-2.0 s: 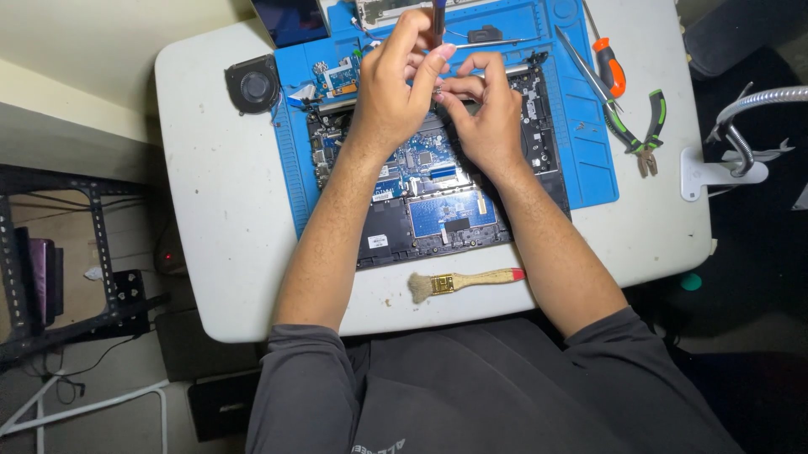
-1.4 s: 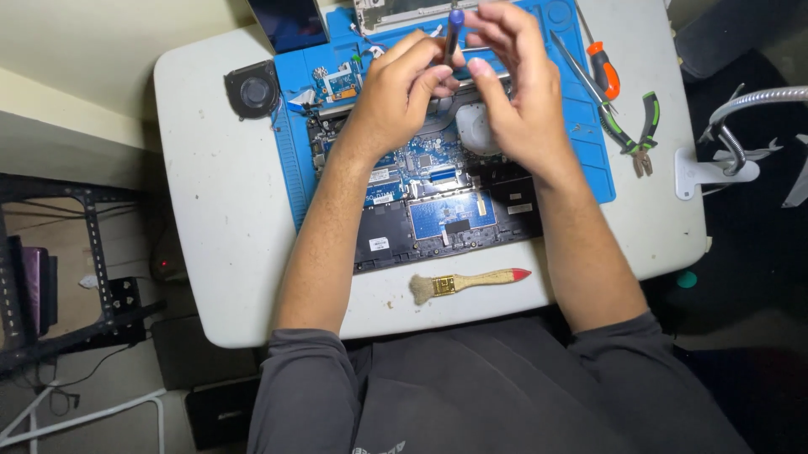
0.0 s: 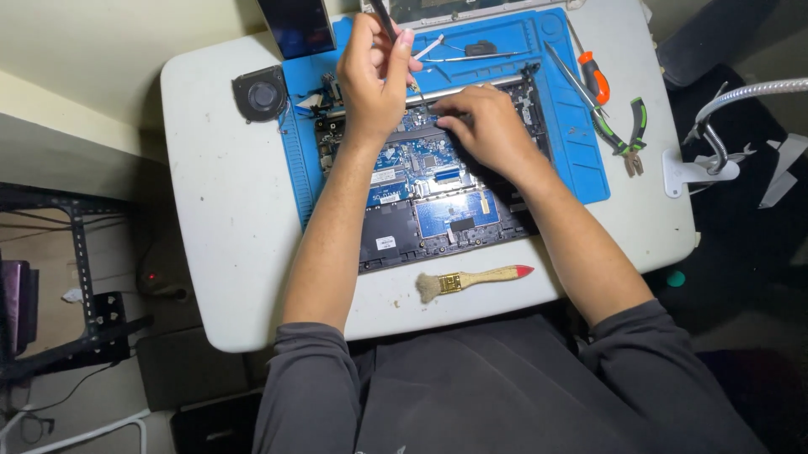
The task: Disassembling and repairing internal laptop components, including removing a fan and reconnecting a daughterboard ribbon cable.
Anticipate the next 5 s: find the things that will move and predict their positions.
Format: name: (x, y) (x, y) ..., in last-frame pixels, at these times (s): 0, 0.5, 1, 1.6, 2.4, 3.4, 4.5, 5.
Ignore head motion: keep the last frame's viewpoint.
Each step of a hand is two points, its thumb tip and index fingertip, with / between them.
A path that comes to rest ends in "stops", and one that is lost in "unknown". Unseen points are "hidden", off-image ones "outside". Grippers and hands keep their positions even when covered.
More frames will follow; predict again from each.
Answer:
precision screwdriver with purple cap: (396, 42) (397, 48) (384, 38) (386, 35) (412, 43) (411, 44) (418, 45) (426, 46)
left hand: (406, 35)/(401, 40) (405, 35)/(403, 43) (386, 26)/(384, 29) (388, 24)/(385, 29) (417, 36)/(415, 33) (410, 29)/(401, 30) (430, 46)/(427, 44) (440, 52)/(436, 49)
right hand: (434, 122)/(432, 111) (440, 112)/(442, 110) (460, 94)/(458, 93) (472, 107)/(516, 85) (481, 103)/(512, 90) (488, 101)/(516, 86) (450, 141)/(452, 105) (448, 149)/(443, 107)

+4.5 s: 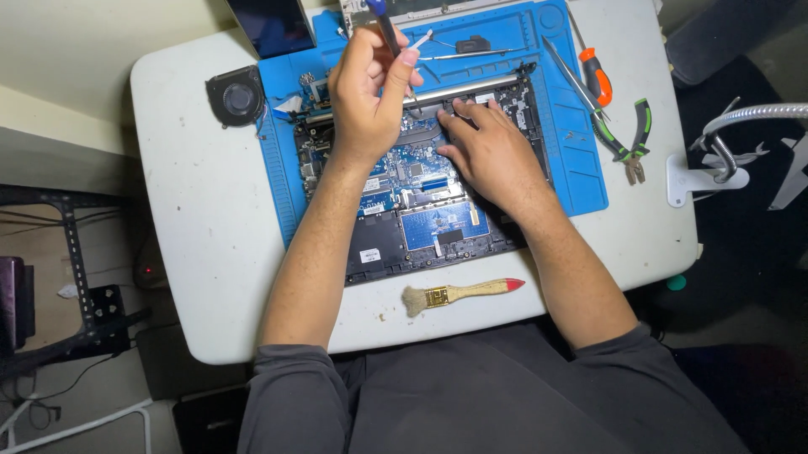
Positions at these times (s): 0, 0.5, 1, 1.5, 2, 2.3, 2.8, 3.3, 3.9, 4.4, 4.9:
precision screwdriver with purple cap: (395, 53) (405, 53) (405, 54) (420, 59) (434, 58) (427, 59) (421, 58) (431, 52) (453, 55) (448, 55) (445, 55)
left hand: (409, 54)/(405, 51) (420, 60)/(417, 56) (419, 59)/(416, 58) (431, 67)/(435, 64) (440, 71)/(449, 52) (438, 70)/(439, 69) (440, 61)/(435, 64) (446, 64)/(443, 59) (451, 85)/(438, 60) (443, 82)/(426, 78) (433, 76)/(429, 81)
right hand: (438, 149)/(440, 110) (436, 157)/(430, 112) (437, 157)/(429, 112) (435, 157)/(430, 114) (435, 157)/(431, 117) (435, 158)/(425, 118) (435, 158)/(427, 117) (435, 158)/(425, 119) (426, 59)/(464, 52) (406, 64)/(471, 42) (414, 57)/(460, 35)

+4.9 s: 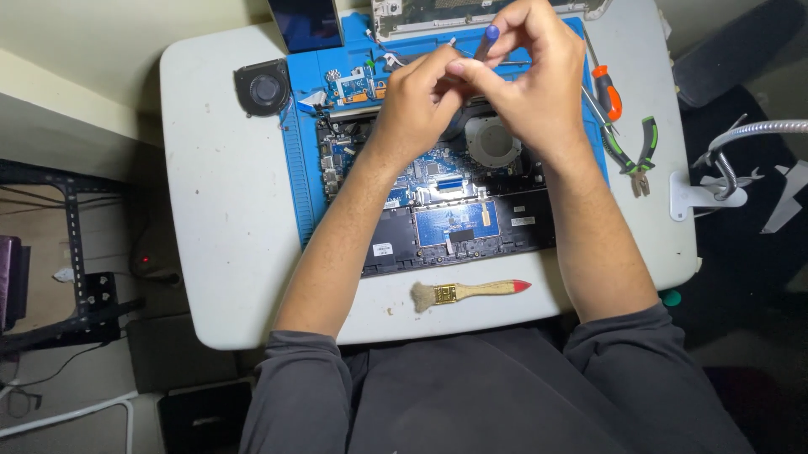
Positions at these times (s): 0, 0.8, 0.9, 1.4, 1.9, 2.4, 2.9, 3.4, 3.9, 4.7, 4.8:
precision screwdriver with purple cap: (477, 61) (425, 39) (383, 42) (395, 140) (397, 146) (404, 149) (401, 151) (411, 158) (406, 155) (359, 142) (359, 142)
left hand: (462, 80)/(459, 84) (443, 51)/(442, 38) (392, 27)/(382, 25) (392, 125)/(378, 134) (396, 136)/(383, 136) (412, 140)/(396, 140) (396, 127)/(391, 131) (409, 134)/(407, 146) (402, 128)/(399, 140) (342, 133)/(337, 133) (344, 132)/(339, 134)
right hand: (449, 59)/(495, 42) (513, 53)/(516, 22) (491, 84)/(488, 68) (427, 158)/(431, 148) (438, 162)/(442, 156) (438, 166)/(435, 165) (435, 170)/(433, 172) (436, 181)/(434, 185) (458, 152)/(461, 155) (448, 154)/(483, 127) (448, 155)/(483, 127)

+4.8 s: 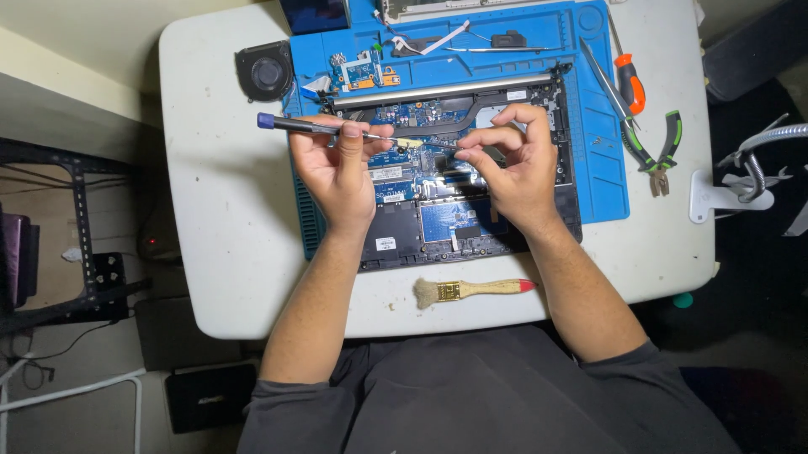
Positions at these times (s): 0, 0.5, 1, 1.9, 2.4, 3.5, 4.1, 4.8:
precision screwdriver with purple cap: (364, 135) (364, 133) (376, 137) (452, 85) (455, 87) (462, 103) stops
left hand: (348, 124)/(343, 125) (349, 125)/(343, 123) (383, 129)/(370, 126) (469, 91)/(445, 101) (473, 93)/(451, 100) (450, 123)/(464, 106) (466, 126)/(467, 89) (458, 118)/(455, 126)
right hand: (458, 150)/(495, 121) (460, 149)/(500, 122) (451, 149)/(489, 121) (437, 134)/(465, 104) (440, 132)/(465, 104) (449, 104)/(454, 82) (443, 90)/(487, 75) (462, 106)/(450, 60)

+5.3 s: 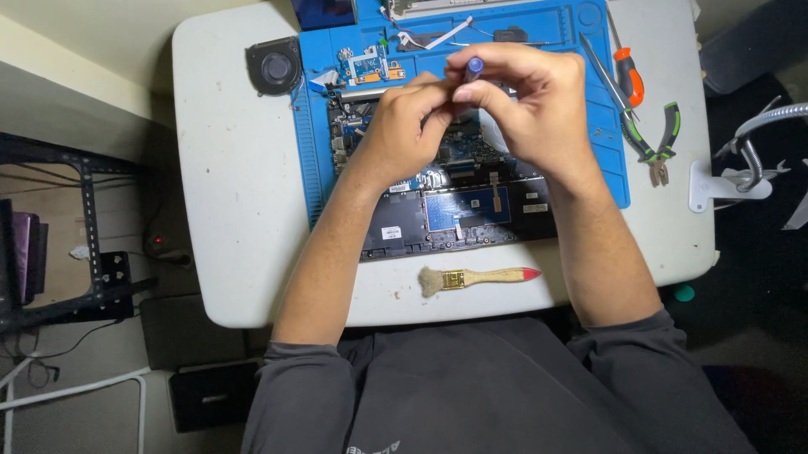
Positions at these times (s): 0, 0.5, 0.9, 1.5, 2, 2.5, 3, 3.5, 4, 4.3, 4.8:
precision screwdriver with purple cap: (465, 93) (468, 94) (471, 93) (301, 112) (316, 162) stops
black laptop cooling fan: (274, 66) (274, 66) (274, 66) (274, 66) (274, 66) (277, 66) (277, 63) (242, 44) (527, 131) (542, 141) (535, 124)
left hand: (451, 106)/(467, 102) (466, 105)/(468, 94) (467, 104)/(463, 114) (310, 95)/(292, 87) (325, 143)/(307, 134) (309, 71)/(253, 42) (306, 75)/(250, 37) (216, 42)/(191, 22) (507, 133)/(494, 104) (533, 177)/(534, 110) (510, 158)/(522, 98)
right hand: (452, 85)/(453, 62) (464, 82)/(465, 65) (457, 91)/(482, 75) (482, 153)/(490, 130) (480, 162)/(485, 150) (484, 161)/(493, 151) (485, 159)/(495, 147) (533, 131)/(548, 109) (542, 154)/(548, 130) (550, 157)/(560, 137) (586, 156)/(589, 154)

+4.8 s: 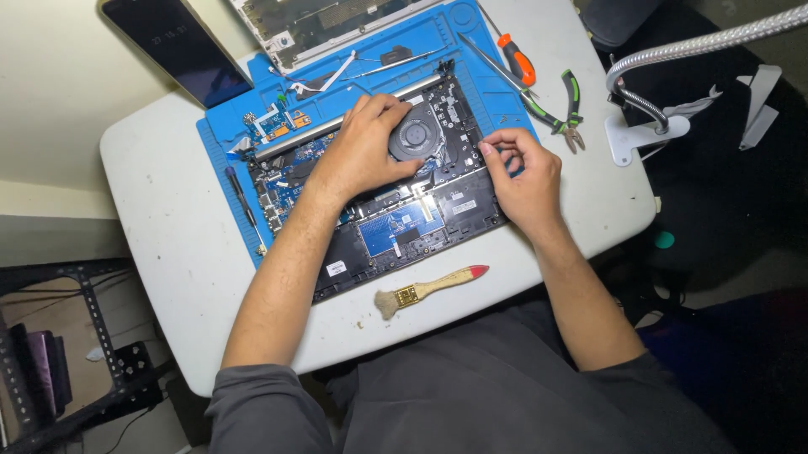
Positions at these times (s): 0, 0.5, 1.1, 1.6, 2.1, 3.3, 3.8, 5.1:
black laptop cooling fan: (413, 134) (420, 134) (385, 118) (317, 148) (330, 173) hidden hidden (184, 217)
small blue daughterboard: (266, 122) (266, 122) (266, 122) (266, 122) (266, 122) (268, 119) (334, 117) (405, 149)
short white ribbon cable with blue tab: (240, 146) (240, 146) (240, 146) (240, 146) (240, 146) (240, 146) (236, 150) (359, 183)
left hand: (416, 166)/(409, 109) (423, 164)/(417, 108) (399, 152)/(380, 89) (338, 179)/(309, 118) (346, 206)/(325, 144) (213, 195)/(200, 171) (234, 155)/(239, 151) (364, 183)/(363, 169)
right hand: (484, 145)/(486, 142) (472, 158)/(472, 155) (456, 174)/(460, 145) (445, 165)/(441, 150) (445, 169)/(440, 144) (270, 129)/(273, 118) (337, 128)/(339, 121) (406, 159)/(386, 123)

